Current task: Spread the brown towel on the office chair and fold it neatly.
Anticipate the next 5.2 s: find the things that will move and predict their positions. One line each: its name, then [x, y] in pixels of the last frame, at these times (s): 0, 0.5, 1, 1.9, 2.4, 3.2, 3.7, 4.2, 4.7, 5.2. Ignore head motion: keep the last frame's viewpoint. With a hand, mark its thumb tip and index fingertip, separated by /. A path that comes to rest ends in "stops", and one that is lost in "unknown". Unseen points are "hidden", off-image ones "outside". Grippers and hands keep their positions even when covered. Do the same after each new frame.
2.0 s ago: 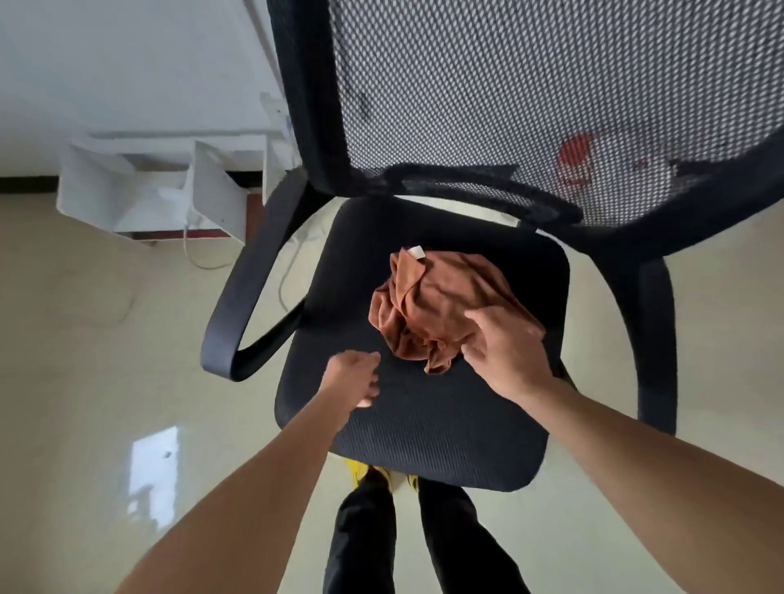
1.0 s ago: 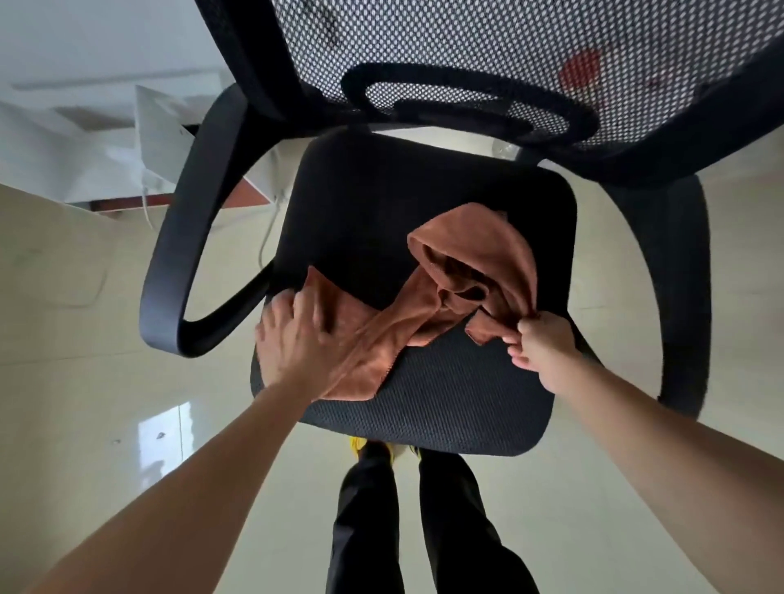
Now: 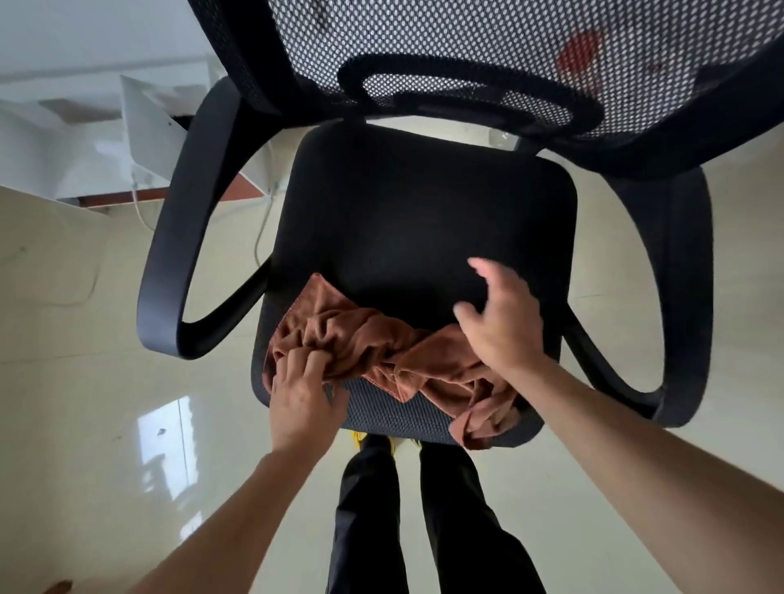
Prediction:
brown towel: [392, 358] [413, 335] [415, 346] [410, 359] [460, 291] [448, 282] [453, 264] [443, 275] [418, 294] [425, 300]
left hand: [336, 389]/[326, 371] [322, 317]/[323, 307] [308, 335]/[303, 328] [325, 368]/[289, 371] [270, 210]/[275, 203] [350, 226]/[336, 222] [357, 171]/[348, 190] [379, 308]/[383, 307] [310, 305]/[307, 335] [307, 341]/[298, 354]
right hand: [461, 304]/[474, 262] [493, 373]/[505, 364] [405, 312]/[416, 293] [458, 260]/[453, 267] [583, 197]/[586, 218] [526, 226]/[534, 244] [547, 199]/[545, 225] [504, 298]/[501, 301] [510, 337]/[509, 351] [517, 351]/[526, 377]

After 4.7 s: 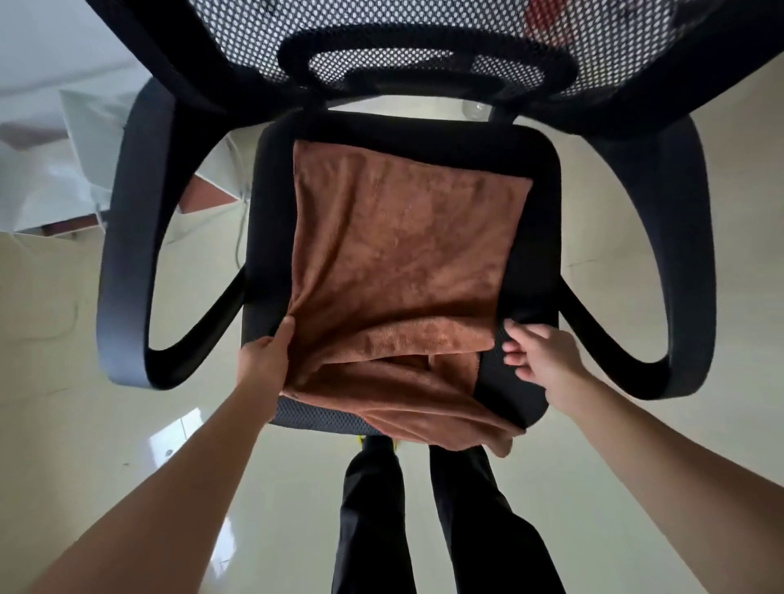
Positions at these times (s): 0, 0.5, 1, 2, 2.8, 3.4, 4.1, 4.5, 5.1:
brown towel: [402, 288] [410, 295] [412, 293] [408, 284] [408, 279] [404, 271] [401, 271] [401, 306] [403, 479]
left hand: [290, 313]/[292, 345] [293, 350]/[286, 366] [310, 174]/[308, 171] [343, 394]/[333, 405] [377, 373]/[372, 387] [279, 299]/[273, 304] [293, 378]/[290, 371] [269, 416]/[279, 422] outside
right hand: [504, 320]/[505, 334] [513, 333]/[526, 359] [510, 185]/[519, 199] [467, 374]/[482, 396] [464, 371]/[468, 384] [533, 294]/[528, 297] [485, 310]/[482, 301] [491, 418]/[509, 436] outside

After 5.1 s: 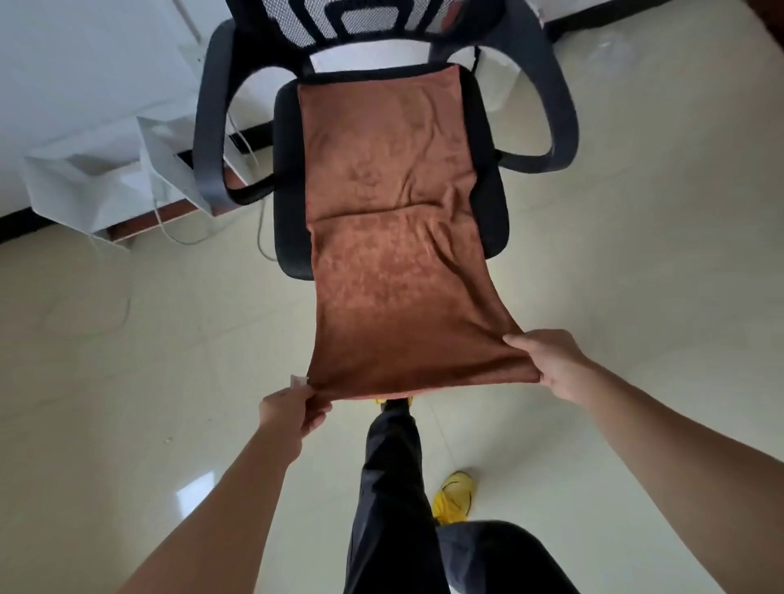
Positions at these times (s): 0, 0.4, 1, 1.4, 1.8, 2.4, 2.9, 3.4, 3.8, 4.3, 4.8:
brown towel: [398, 242] [408, 292] [400, 224] [388, 172] [394, 155] [394, 165] [394, 172] [392, 164] [392, 162] [391, 175] [393, 185]
left hand: [315, 392]/[318, 394] [320, 475]/[322, 470] [292, 330]/[298, 323] [285, 189]/[291, 166] [285, 105]/[284, 108] [297, 107]/[295, 104] [310, 114]/[307, 100] [314, 175]/[300, 180] [323, 223]/[317, 228] [331, 261]/[320, 262] [323, 273]/[316, 279]
right hand: [499, 340]/[508, 344] [528, 404]/[535, 415] [546, 259]/[543, 266] [509, 139]/[514, 136] [501, 85]/[497, 94] [464, 89]/[464, 95] [457, 96]/[461, 102] [465, 163]/[475, 165] [471, 209]/[485, 226] [478, 224]/[491, 242] [480, 247]/[491, 258]

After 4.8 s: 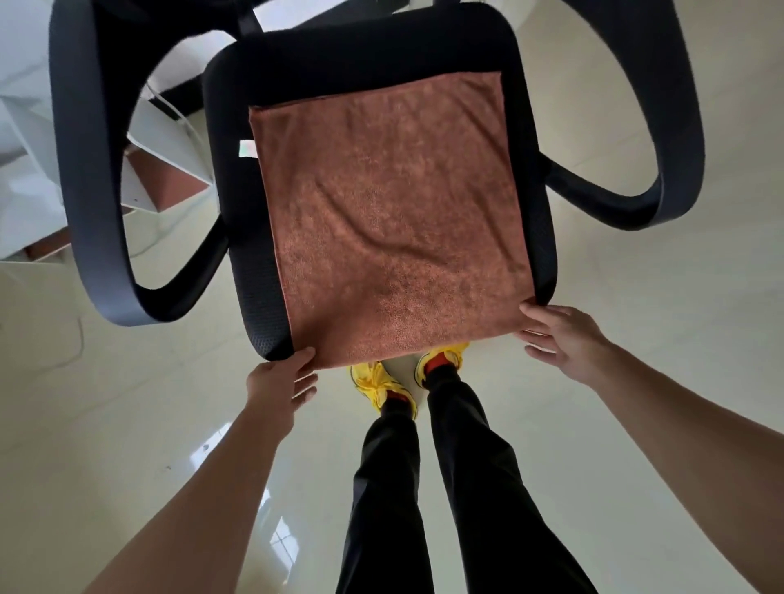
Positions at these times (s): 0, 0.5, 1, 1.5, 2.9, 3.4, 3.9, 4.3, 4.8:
brown towel: [396, 220] [402, 246] [390, 177] [386, 165] [391, 172] [398, 172] [357, 147] [329, 172] [331, 177]
left hand: [314, 356]/[306, 360] [287, 386]/[289, 389] [220, 170]/[222, 168] [246, 100]/[245, 96] [415, 206]/[410, 131] [418, 237]/[404, 118] [253, 211]/[234, 200] [200, 207]/[194, 205] [317, 245]/[297, 161]
right hand: [517, 310]/[527, 312] [547, 322]/[547, 328] [555, 114]/[542, 115] [508, 72]/[507, 76] [485, 142]/[517, 146] [476, 158]/[490, 151] [402, 95]/[424, 59] [280, 180]/[293, 148] [361, 98]/[356, 90]

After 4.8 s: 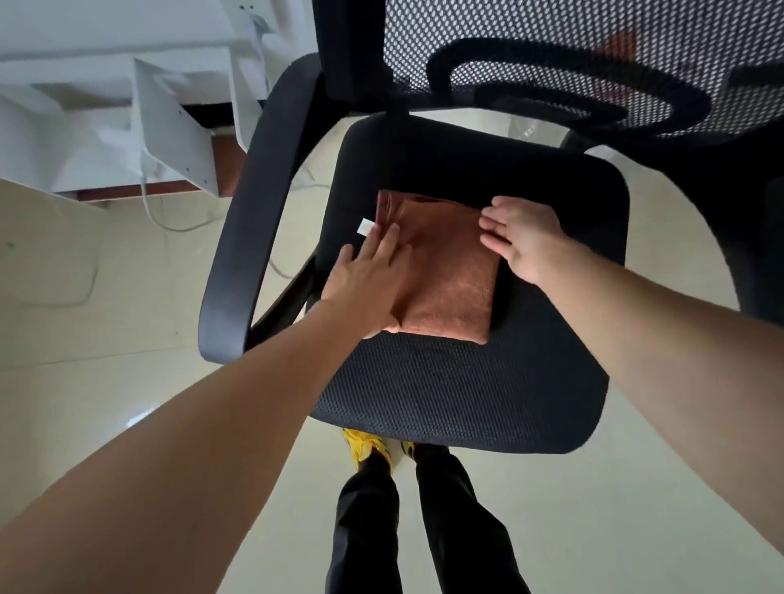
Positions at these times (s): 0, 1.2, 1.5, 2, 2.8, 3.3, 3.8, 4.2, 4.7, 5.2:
brown towel: [434, 267] [439, 302] [438, 325] [450, 295] [463, 295] [466, 289] [460, 295] [453, 286] stops
left hand: [398, 324]/[409, 243] [396, 324]/[373, 316] [412, 316]/[377, 328] [392, 306]/[401, 313] [461, 332]/[453, 258] [445, 293]/[454, 254] [445, 292]/[420, 278] [419, 250]/[405, 245] [418, 264]/[417, 243] [418, 323]/[422, 252]
right hand: [487, 211]/[486, 202] [466, 339]/[476, 344] [471, 324]/[482, 343] [507, 319]/[501, 319] [500, 299]/[515, 318] [506, 289]/[516, 252] [494, 282]/[499, 284] [494, 267]/[501, 256] [489, 270]/[496, 240] [471, 325]/[496, 264]

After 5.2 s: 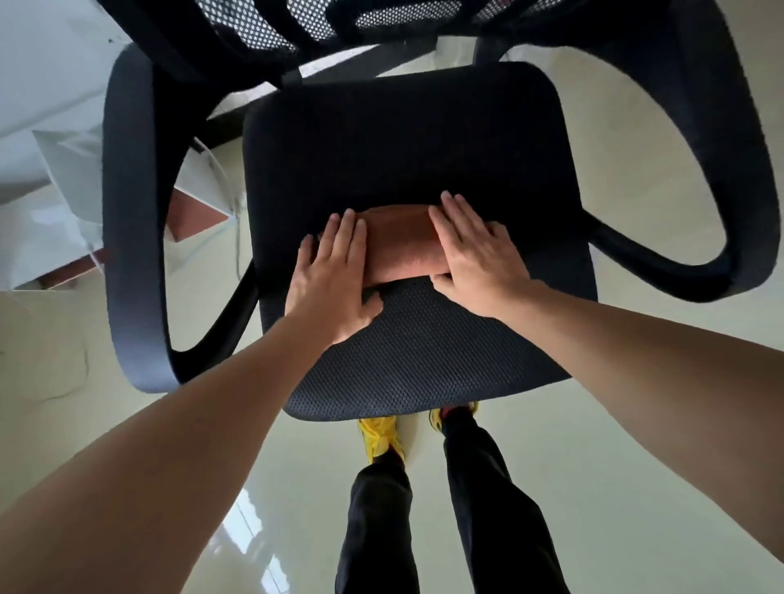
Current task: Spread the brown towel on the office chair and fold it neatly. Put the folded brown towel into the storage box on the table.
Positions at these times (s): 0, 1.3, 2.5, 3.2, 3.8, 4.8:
brown towel: [401, 245] outside hidden outside outside outside
left hand: [378, 294]/[356, 221] outside unknown

